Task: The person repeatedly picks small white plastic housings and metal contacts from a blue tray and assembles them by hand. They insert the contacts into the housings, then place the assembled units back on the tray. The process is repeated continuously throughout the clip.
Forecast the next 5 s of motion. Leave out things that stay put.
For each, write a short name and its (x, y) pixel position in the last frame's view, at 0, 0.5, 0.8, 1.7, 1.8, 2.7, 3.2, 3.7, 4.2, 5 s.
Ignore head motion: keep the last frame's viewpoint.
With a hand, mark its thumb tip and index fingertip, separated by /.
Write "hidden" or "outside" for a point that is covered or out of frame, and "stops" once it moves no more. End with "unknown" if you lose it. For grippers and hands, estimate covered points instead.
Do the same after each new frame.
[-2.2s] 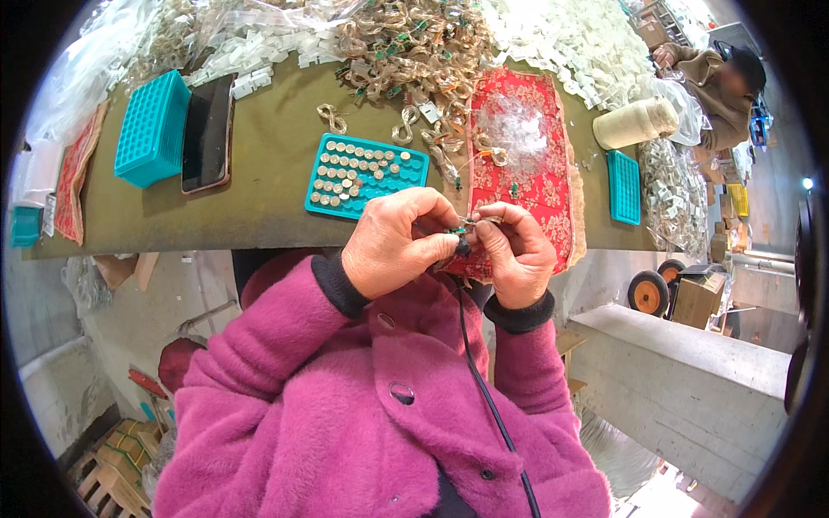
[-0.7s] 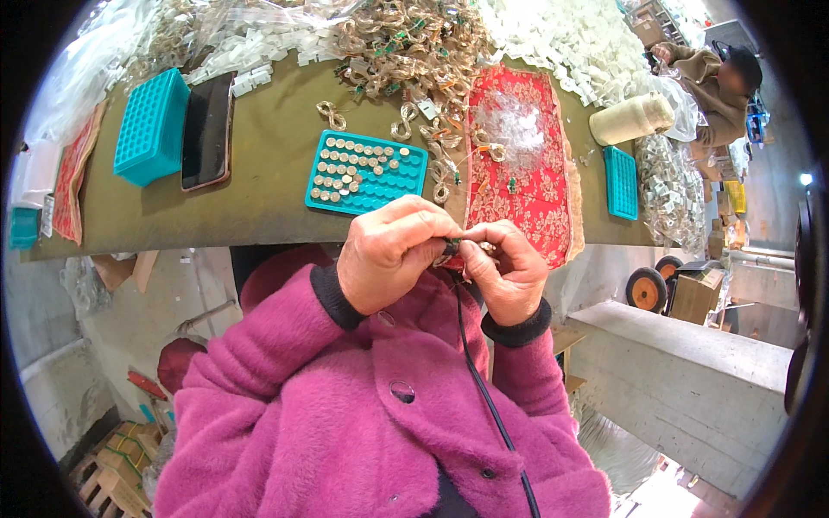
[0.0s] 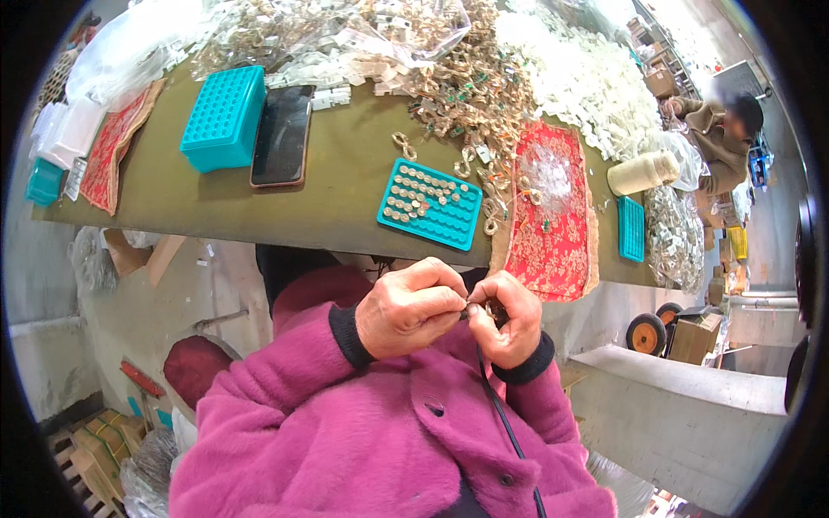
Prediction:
coiled wire light string with small circuit board: (487, 311) (470, 301) (462, 292) (471, 274) (465, 276) (456, 297) (454, 282) (454, 278) (433, 275) (416, 279)
white hinged plastic battery housing: hidden hidden hidden (405, 215) (428, 269) (429, 290) (418, 269) (420, 277) (387, 263) (392, 256)
left hand: (454, 312)/(459, 308) (438, 305)/(443, 297) (437, 293)/(441, 280) (394, 220)/(393, 206) (420, 271)/(425, 253) (431, 306)/(439, 279) (425, 284)/(430, 257) (427, 285)/(429, 259) (394, 272)/(401, 255) (398, 271)/(410, 257)
right hand: (475, 307)/(477, 300) (461, 305)/(466, 298) (457, 291)/(458, 274) (469, 284)/(474, 272) (465, 288)/(472, 275) (447, 307)/(450, 291) (448, 285)/(455, 274) (445, 280)/(450, 279) (438, 253)/(445, 237) (440, 223)/(444, 216)

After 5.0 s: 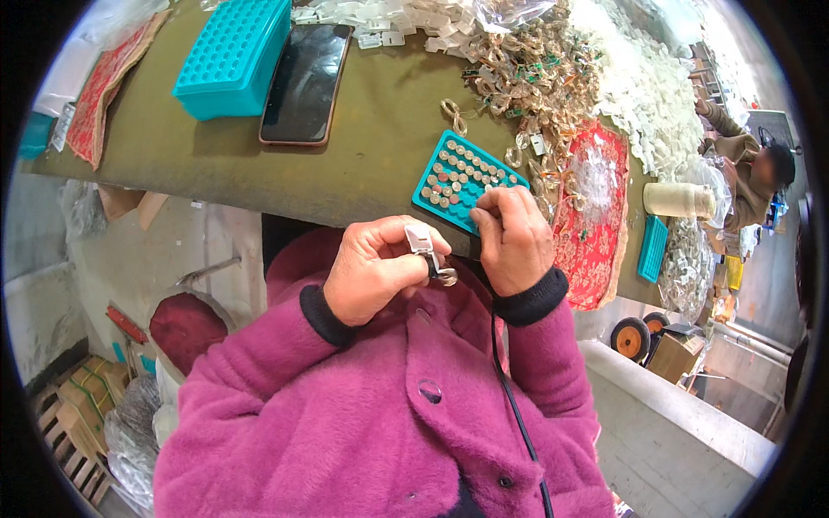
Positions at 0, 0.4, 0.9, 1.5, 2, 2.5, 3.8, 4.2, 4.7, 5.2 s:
coiled wire light string with small circuit board: (447, 276) (447, 275) (447, 275) (427, 282) (437, 265) hidden (517, 345) (517, 329) (516, 312) (506, 311)
white hinged plastic battery housing: (422, 245) (450, 250) (431, 236) (423, 241) (419, 231) (452, 259) (497, 291) (500, 300) (496, 289) (499, 280)
silver button cell battery: hidden (481, 227) (478, 225) (437, 245) hidden hidden hidden hidden hidden hidden
left hand: (428, 264)/(443, 250) (449, 277)/(463, 249) (433, 262)/(446, 237) (420, 261)/(434, 246) (422, 258)/(431, 229) (434, 275)/(450, 254) (491, 298)/(506, 274) (486, 300)/(506, 288) (486, 298)/(507, 279) (487, 288)/(494, 264)
right hand: (479, 213)/(486, 207) (468, 277)/(475, 265) (483, 226)/(489, 215) (456, 241)/(454, 228) (457, 224)/(460, 216) (459, 269)/(456, 280) (511, 300)/(493, 305) (504, 305)/(497, 307) (543, 274)/(543, 269) (571, 239)/(575, 235)

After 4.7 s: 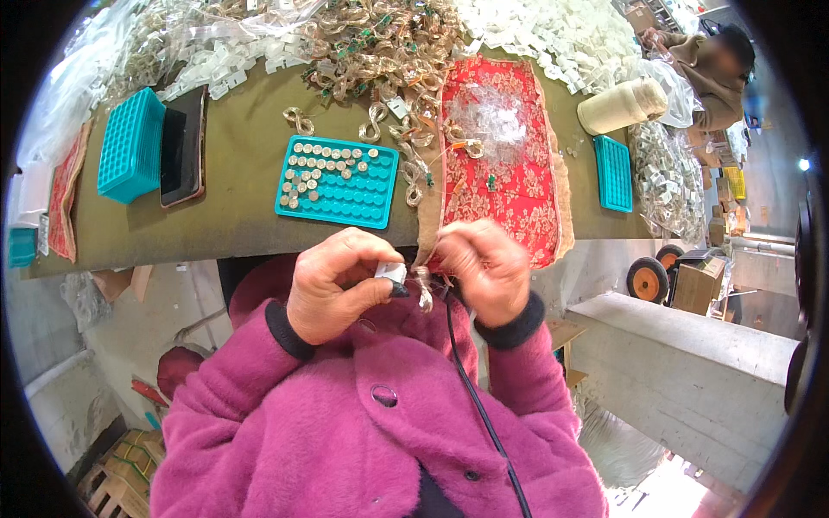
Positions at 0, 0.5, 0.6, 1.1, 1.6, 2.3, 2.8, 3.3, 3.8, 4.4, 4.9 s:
coiled wire light string with small circuit board: (424, 293) (404, 294) (391, 301) (350, 301) (342, 305) (334, 310) (340, 288) (271, 105) hidden hidden hidden
white hinged plastic battery housing: (391, 273) (386, 263) (386, 262) (371, 269) (362, 277) (367, 279) (375, 255) (277, 39) hidden hidden hidden
coiled wire light string with small circuit board: (413, 188) (413, 188) (413, 188) (413, 188) (413, 188) (413, 188) (413, 188) (413, 188) (438, 192) (421, 246) (395, 243)
small clear plastic insulating tab: hidden hidden (472, 204) (384, 260) (371, 271) (376, 276) hidden hidden hidden hidden hidden
left hand: (386, 285)/(396, 260) (374, 275)/(375, 248) (374, 273)/(374, 247) (354, 276)/(363, 251) (347, 276)/(361, 259) (354, 274)/(368, 265) (357, 247)/(374, 234) (262, 46)/(277, 11) (424, 237)/(441, 222) (420, 215)/(443, 190) (359, 223)/(367, 202)
right hand: (448, 241)/(450, 236) (485, 192)/(488, 187) (471, 213)/(472, 207) (391, 269)/(392, 261) (378, 278)/(380, 273) (376, 279)/(380, 274) (400, 246)/(404, 238) (474, 203)/(480, 183) (457, 201)/(465, 185) (448, 206)/(451, 177) (393, 224)/(393, 212)

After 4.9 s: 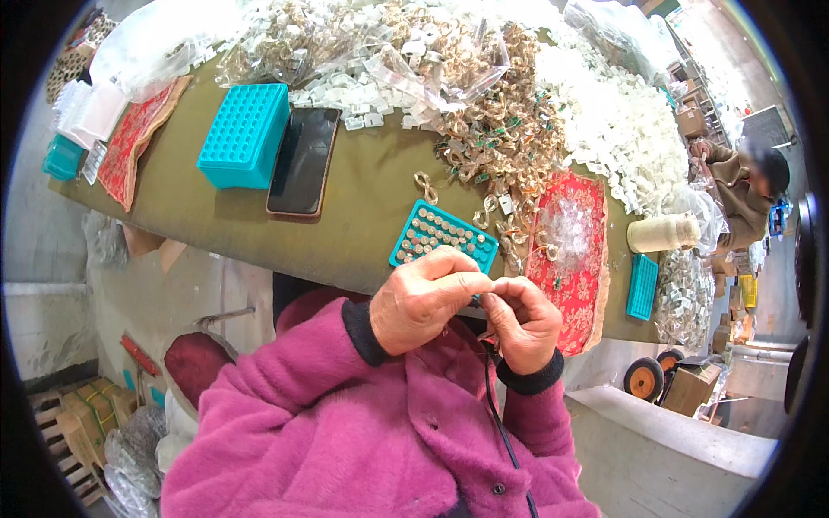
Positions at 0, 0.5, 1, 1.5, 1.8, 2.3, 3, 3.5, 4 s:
coiled wire light string with small circuit board: (487, 317) (476, 319) (490, 296) (493, 308) (487, 312) (472, 326) (450, 346) (458, 349) (452, 356)
white hinged plastic battery housing: hidden hidden hidden hidden (387, 160) (415, 299) (422, 335) (418, 325) (420, 327)
left hand: (466, 295)/(485, 284) (456, 309)/(461, 295) (365, 132)/(368, 121) (359, 125)/(362, 113) (367, 156)/(371, 149) (425, 309)/(433, 298) (423, 348)/(433, 321) (419, 337)/(430, 311) (421, 337)/(431, 315)
right hand: (484, 301)/(487, 291) (473, 316)/(478, 300) (491, 297)/(498, 286) (498, 306)/(502, 300) (493, 315)/(498, 305) (470, 337)/(480, 329) (443, 347)/(448, 341) (447, 341)/(451, 335) (445, 331)/(447, 331)

